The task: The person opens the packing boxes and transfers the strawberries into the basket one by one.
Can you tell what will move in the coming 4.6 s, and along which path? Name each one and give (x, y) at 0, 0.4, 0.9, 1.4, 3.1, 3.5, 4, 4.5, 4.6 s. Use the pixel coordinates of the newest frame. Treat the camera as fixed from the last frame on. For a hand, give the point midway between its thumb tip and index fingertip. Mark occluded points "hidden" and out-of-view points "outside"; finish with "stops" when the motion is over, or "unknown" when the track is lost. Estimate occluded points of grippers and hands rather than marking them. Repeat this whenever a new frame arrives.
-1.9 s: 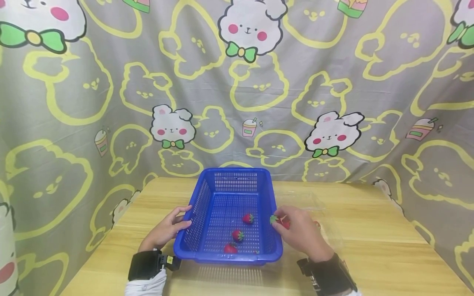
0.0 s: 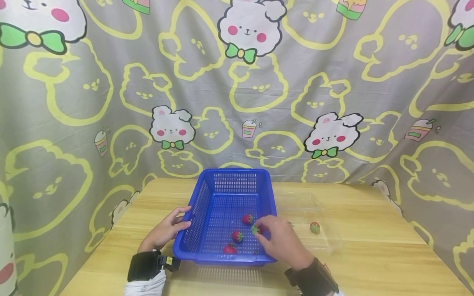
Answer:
right hand: (256, 234) (256, 234) (263, 227) (275, 219) (287, 232) (291, 238) (292, 237) (292, 234) (291, 233)

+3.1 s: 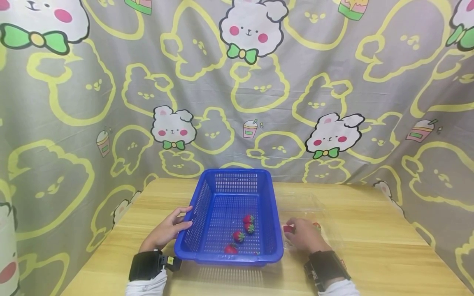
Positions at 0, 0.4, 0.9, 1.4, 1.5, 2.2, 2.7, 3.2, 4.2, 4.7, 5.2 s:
red strawberry with green cap: (288, 229) (290, 233) (291, 231) (293, 228) (293, 227) (292, 223) (292, 221) (291, 219) (290, 217) stops
right hand: (288, 233) (292, 239) (293, 237) (293, 234) (292, 234) (290, 228) (290, 225) (289, 223) (287, 221) stops

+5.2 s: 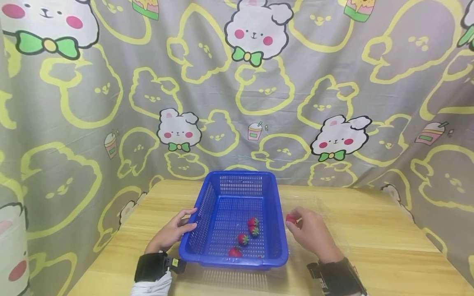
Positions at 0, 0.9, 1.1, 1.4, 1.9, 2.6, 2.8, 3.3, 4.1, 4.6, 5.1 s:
red strawberry with green cap: (291, 220) (288, 219) (287, 220) (285, 221) (279, 221) (268, 223) (265, 225) (263, 227) (263, 250) stops
right hand: (289, 223) (286, 224) (285, 224) (282, 224) (277, 226) (267, 229) (264, 231) (263, 233) (269, 229) (285, 217) (314, 219)

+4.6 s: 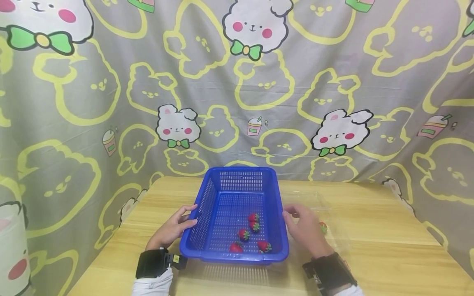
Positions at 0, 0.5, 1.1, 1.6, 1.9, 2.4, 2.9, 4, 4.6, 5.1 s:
red strawberry with green cap: (323, 228) hidden hidden hidden hidden (317, 223) (316, 221) (314, 216) stops
right hand: (285, 213) (314, 215) (315, 233) (314, 231) (314, 231) (317, 226) (316, 224) (313, 220) stops

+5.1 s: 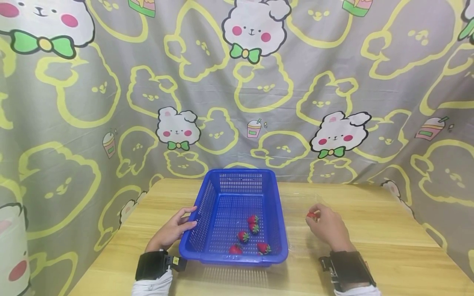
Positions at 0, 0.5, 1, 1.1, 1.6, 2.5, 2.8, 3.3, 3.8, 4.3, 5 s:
red strawberry with green cap: (312, 215) (310, 214) (309, 214) (308, 214) (307, 213) (303, 213) (302, 214) (299, 214) (296, 216) (294, 216) (292, 217)
right hand: (310, 218) (309, 217) (307, 216) (306, 216) (304, 216) (300, 216) (299, 217) (296, 218) (293, 219) (290, 220) (288, 221)

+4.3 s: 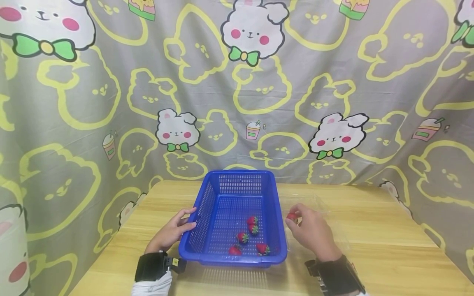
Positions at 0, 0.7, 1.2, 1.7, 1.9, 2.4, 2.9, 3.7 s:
red strawberry with green cap: (293, 217) (291, 218) (288, 219) (285, 219) (284, 220) (280, 223) (276, 225) (265, 240)
right hand: (289, 221) (287, 221) (285, 223) (282, 223) (281, 224) (277, 227) (273, 228) unknown

